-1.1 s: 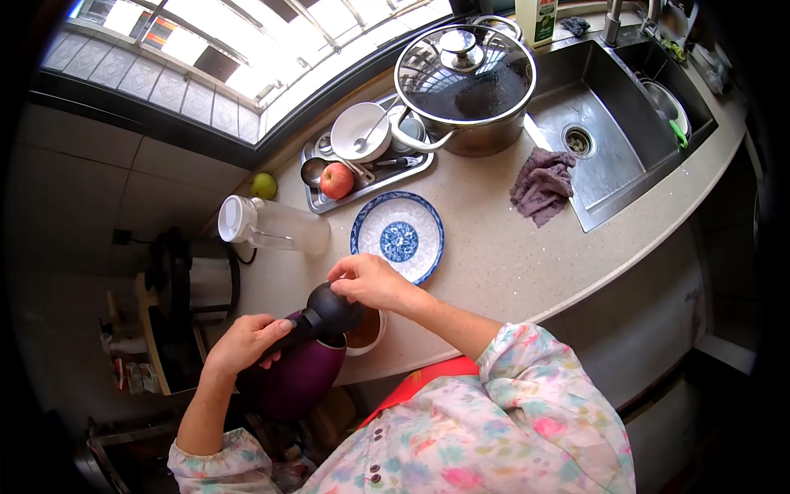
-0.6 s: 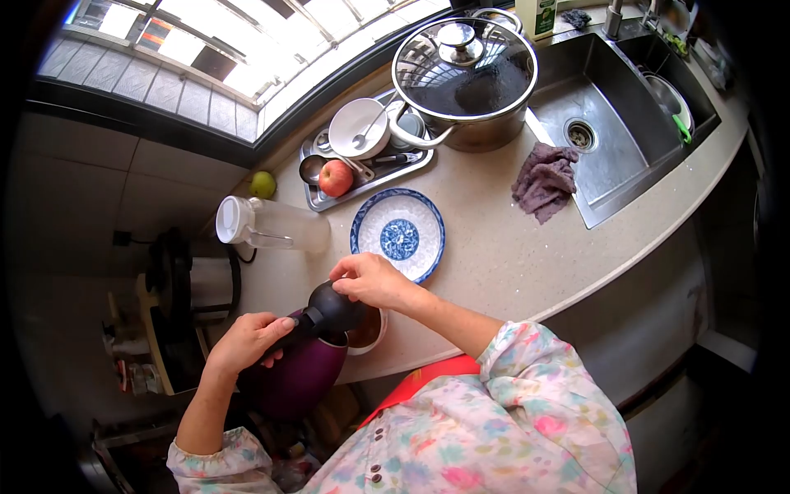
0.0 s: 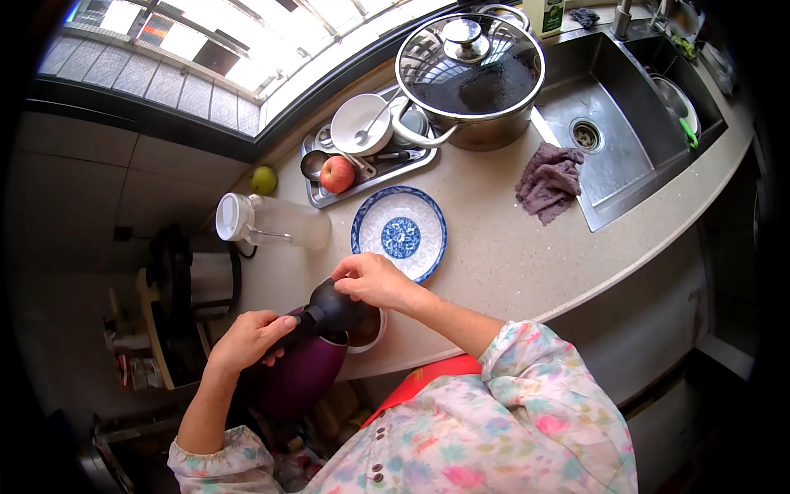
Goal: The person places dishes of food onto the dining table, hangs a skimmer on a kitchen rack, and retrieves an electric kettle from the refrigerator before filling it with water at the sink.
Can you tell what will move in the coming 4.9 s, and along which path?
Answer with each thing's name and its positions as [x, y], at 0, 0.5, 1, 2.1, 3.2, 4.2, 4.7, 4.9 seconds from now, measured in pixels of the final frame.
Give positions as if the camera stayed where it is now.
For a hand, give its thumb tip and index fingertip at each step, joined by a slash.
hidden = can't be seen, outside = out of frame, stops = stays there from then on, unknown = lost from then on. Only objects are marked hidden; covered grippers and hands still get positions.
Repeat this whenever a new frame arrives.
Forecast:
purple electric kettle: [302, 358] [305, 356] [297, 359] [394, 489] [652, 79] [715, 80] hidden hidden
left hand: [294, 318]/[288, 335] [298, 317]/[291, 333] [280, 335]/[280, 349] outside/[353, 477] [670, 91]/[656, 77] [713, 86]/[689, 60] unknown
right hand: [339, 286]/[338, 279] [341, 286]/[339, 279] [327, 293]/[324, 290] outside [663, 100]/[651, 89] unknown

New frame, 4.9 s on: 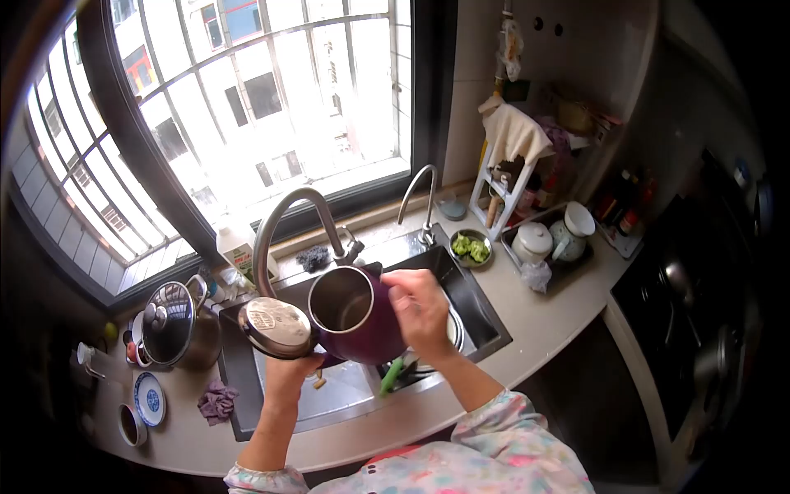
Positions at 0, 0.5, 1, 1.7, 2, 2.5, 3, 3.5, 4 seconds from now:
purple electric kettle: [353, 319] [402, 274] [402, 278] [395, 287] [392, 291] [386, 289] [391, 279] [398, 272] [398, 276]
short tan food scrap: [320, 383] [320, 383] [320, 383] [320, 383] [315, 376] [308, 367] stops
long tan food scrap: [318, 373] [318, 373] [318, 373] [318, 373] [319, 364] [312, 362] [304, 360] stops
left hand: [321, 360]/[309, 326] [388, 304]/[377, 283] [399, 302]/[381, 291] [404, 313]/[386, 299] [320, 366]/[314, 365] [315, 369]/[310, 370] [392, 310]/[381, 296] [415, 295]/[399, 286] [405, 293]/[389, 286]
right hand: [396, 288]/[392, 276] [428, 252]/[424, 241] [424, 246]/[419, 242] [402, 279]/[398, 259] [409, 280]/[408, 255] [413, 281]/[414, 255] [408, 281]/[407, 259] [407, 277]/[401, 249] [421, 249]/[422, 245]

